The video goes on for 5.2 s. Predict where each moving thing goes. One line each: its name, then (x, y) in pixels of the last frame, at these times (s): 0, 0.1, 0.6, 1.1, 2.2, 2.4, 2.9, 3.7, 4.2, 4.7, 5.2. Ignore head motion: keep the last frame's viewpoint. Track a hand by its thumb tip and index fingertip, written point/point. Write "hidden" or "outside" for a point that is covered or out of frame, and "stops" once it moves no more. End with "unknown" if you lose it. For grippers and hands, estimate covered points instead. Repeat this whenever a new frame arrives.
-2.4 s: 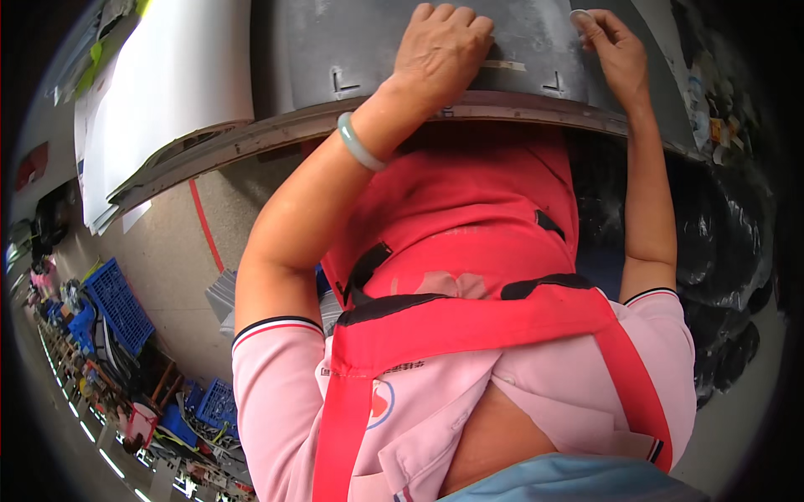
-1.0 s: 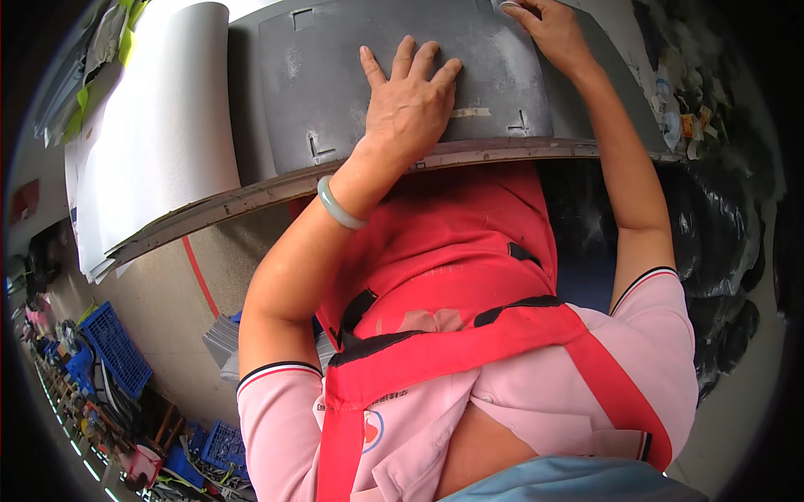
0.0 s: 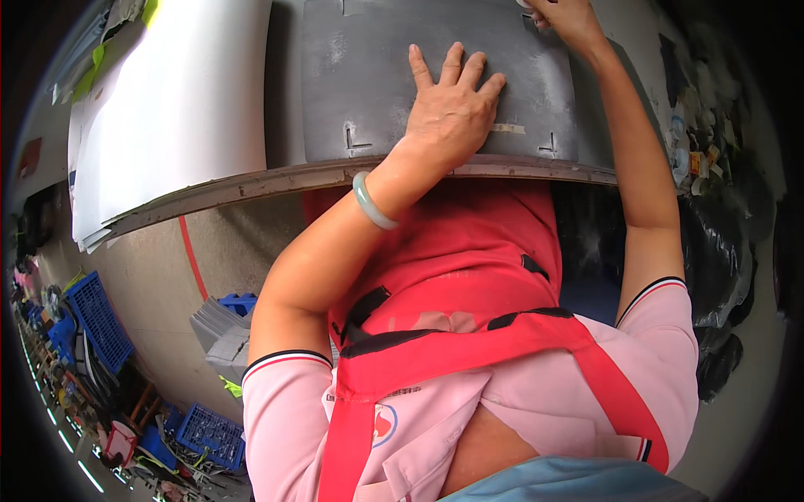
dark gray slotted template: (437, 73) (437, 73) (437, 73) (437, 73) (437, 73) (437, 73) (437, 73) (466, 57) (466, 55) (501, 52) (543, 45)
round white chalk: (524, 4) (511, 2) outside (366, 8) (359, 131) (365, 130) (566, 46) hidden hidden (663, 82) (636, 107)
gray sheet with white backing: (286, 88) (286, 88) (286, 88) (286, 88) (286, 88) (286, 88) (286, 88) (448, 117) (420, 103) (381, 133) (375, 49)
left hand: (485, 99)/(494, 75) (487, 100)/(495, 76) (492, 104)/(496, 74) (499, 103)/(501, 74) (506, 96)/(505, 65) (500, 97)/(501, 63) (489, 94)/(488, 73) (430, 145)/(435, 125) (449, 143)/(481, 125) (586, 123)/(601, 112) outside
right hand: outside outside outside outside (361, 135)/(362, 117) (382, 107)/(382, 91) (565, 45)/(563, 45) (581, 40)/(562, 30) (607, 54)/(587, 37) (663, 87)/(642, 67) (637, 109)/(614, 94)

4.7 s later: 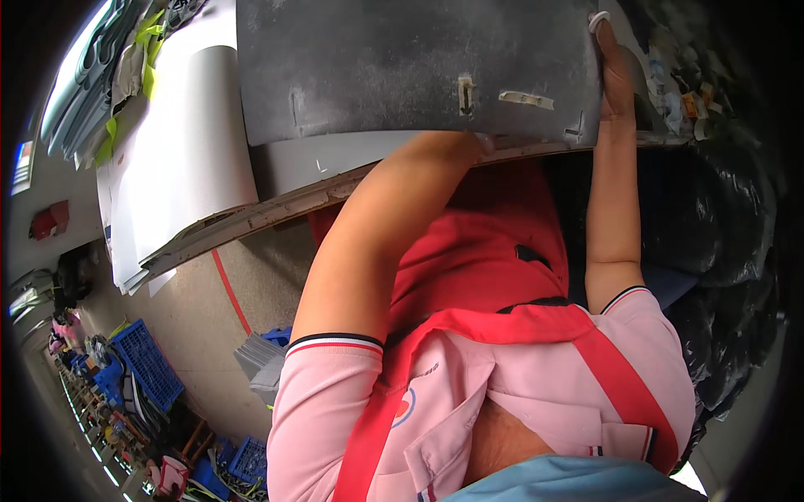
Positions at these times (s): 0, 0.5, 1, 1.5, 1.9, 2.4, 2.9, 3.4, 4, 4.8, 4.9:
dark gray slotted template: (421, 53) (491, 33) (485, 46) (418, 74) (400, 96) (397, 104) (396, 100) (400, 99) (395, 95) stops
round white chalk: (598, 20) (604, 64) (595, 48) (517, 23) (507, 32) hidden hidden hidden (511, 33) (516, 115) (521, 112)
gray sheet with white backing: (339, 153) (344, 80) (191, 156) stops
left hand: (531, 90)/(540, 73) outside (130, 238)/(135, 247) (208, 185)/(203, 172) (340, 177)/(337, 161) (337, 178)/(329, 169) (334, 178)/(328, 171) (337, 176)/(329, 170) (447, 101)/(446, 96) (439, 100)/(442, 76) (440, 99)/(442, 77)
right hand: (599, 25)/(574, 14) (605, 65)/(581, 59) (610, 57)/(588, 54) (521, 23)/(515, 24) (505, 31)/(507, 37) (499, 36)/(504, 43) (495, 38)/(497, 43) (498, 38)/(501, 43) (508, 34)/(509, 32) (514, 118)/(517, 111) (515, 114)/(518, 108)

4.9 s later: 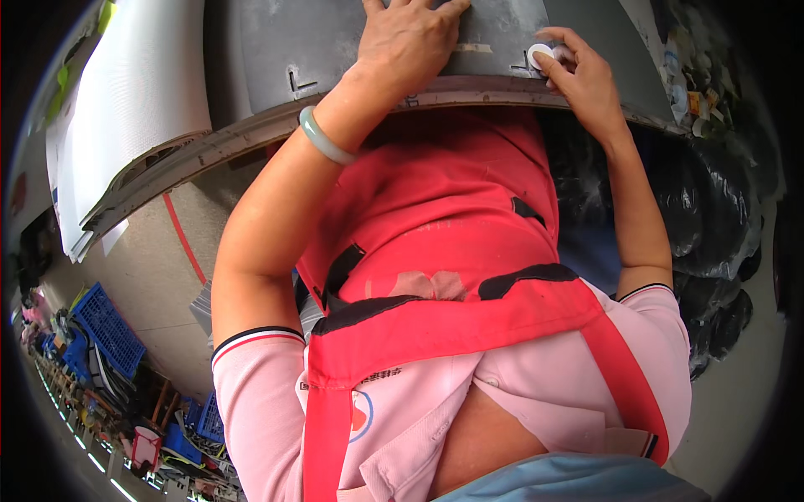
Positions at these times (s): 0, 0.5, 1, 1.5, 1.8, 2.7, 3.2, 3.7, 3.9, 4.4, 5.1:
round white chalk: (540, 56) outside outside outside outside outside (315, 8) (313, 74) (316, 72) outside outside
left hand: (451, 23)/(457, 1) (447, 24)/outside (446, 29)/(462, 5) (448, 26)/(462, 5) (453, 25)/(465, 3) (464, 31)/(467, 3) (463, 23)/(464, 1) (476, 33)/outside (475, 33)/outside (470, 16)/outside (457, 16)/(462, 2)
right hand: (534, 57)/(537, 52) outside outside outside outside outside (298, 6)/(310, 4) (307, 68)/(311, 59) (313, 71)/(315, 56) outside outside

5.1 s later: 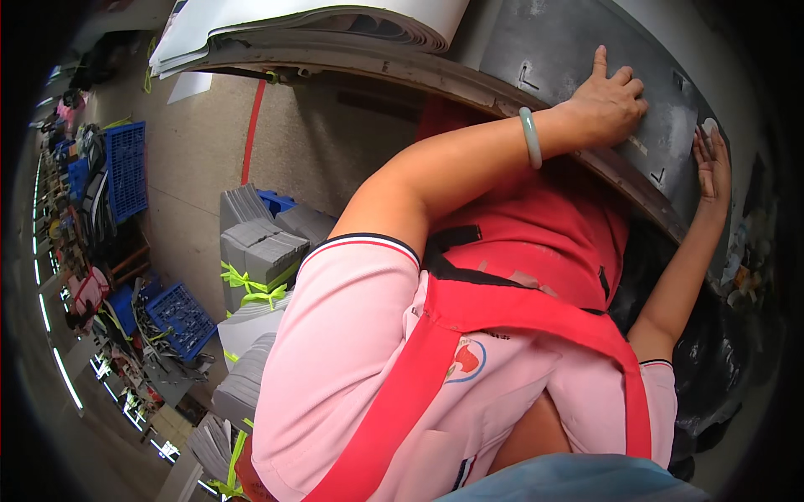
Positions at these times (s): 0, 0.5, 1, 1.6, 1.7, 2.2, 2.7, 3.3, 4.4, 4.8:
dark gray slotted template: (601, 78) (681, 121) (642, 103) (631, 80) (635, 80) (637, 93) (667, 93) (608, 79) (580, 87) (576, 80)
round white chalk: (710, 127) hidden hidden hidden hidden (726, 181) (719, 180) (699, 125) hidden hidden
gray sheet with white backing: (474, 31) (474, 31) (589, 98) (608, 111) (591, 97) (533, 56) outside outside stops
left hand: (628, 112)/(634, 104) (609, 161)/(623, 153) (579, 120)/(589, 120) (568, 109)/(600, 109) (615, 152)/(634, 155) (707, 138)/(718, 127) unknown
right hand: (708, 125)/(702, 119) (712, 111)/(696, 91) (707, 113)/(693, 92) (714, 128)/(702, 109) (722, 129)/(708, 111) (725, 182)/(717, 164) (720, 184)/(705, 163) (704, 132)/(692, 121) (684, 117)/(681, 126) (679, 115)/(677, 124)

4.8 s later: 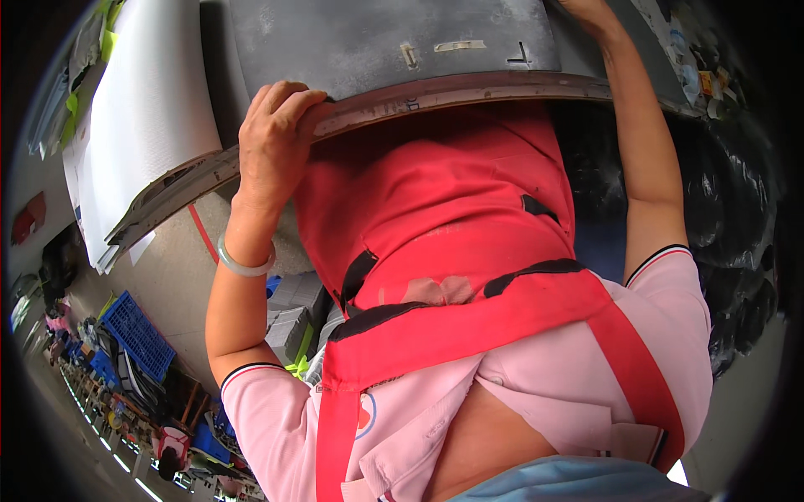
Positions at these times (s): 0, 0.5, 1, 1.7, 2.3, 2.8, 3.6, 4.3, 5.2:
round white chalk: hidden outside (526, 2) (538, 50) outside outside outside outside (315, 80)
left hand: (320, 107)/(320, 95) (377, 70)/(372, 50) (447, 36)/(452, 19) unknown
right hand: outside outside (527, 6)/(521, 8) (533, 50)/(535, 46) outside outside outside outside (308, 77)/(315, 73)

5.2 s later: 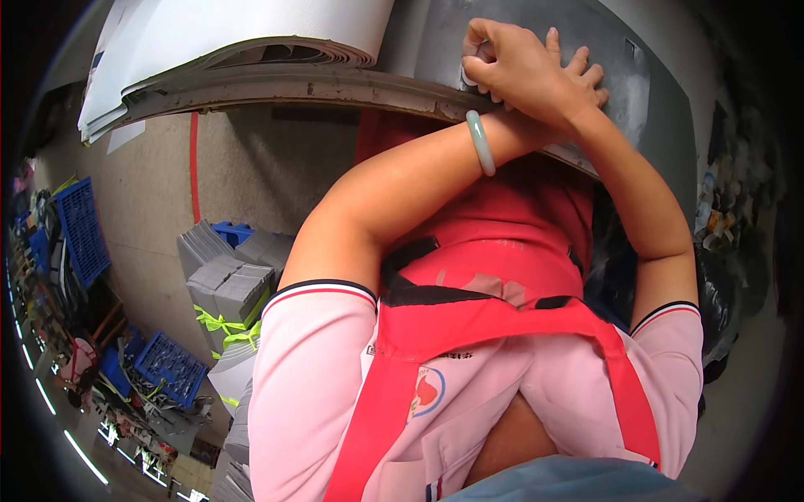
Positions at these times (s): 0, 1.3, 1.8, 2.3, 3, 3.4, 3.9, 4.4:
dark gray slotted template: (534, 53) (528, 55) (547, 35) (537, 39) (537, 46) (536, 47) (529, 43) (525, 45)
round white chalk: (470, 69) (657, 88) hidden hidden hidden hidden hidden hidden
gray sheet with white backing: (402, 38) (402, 38) (560, 99) (550, 96) (546, 96) (547, 99) (559, 107) (564, 110)
left hand: (590, 116)/(603, 91) (579, 98)/(594, 85) (529, 119)/(543, 102) (518, 111)/(528, 101) (515, 97)/(527, 90) (515, 99)/(532, 99) (542, 116)/(534, 94) (547, 117)/(542, 100)
right hand: (469, 62)/(472, 63) (659, 87)/(651, 82) (654, 78)/(649, 73) (650, 75)/(645, 70) (648, 76)/(644, 70) stops

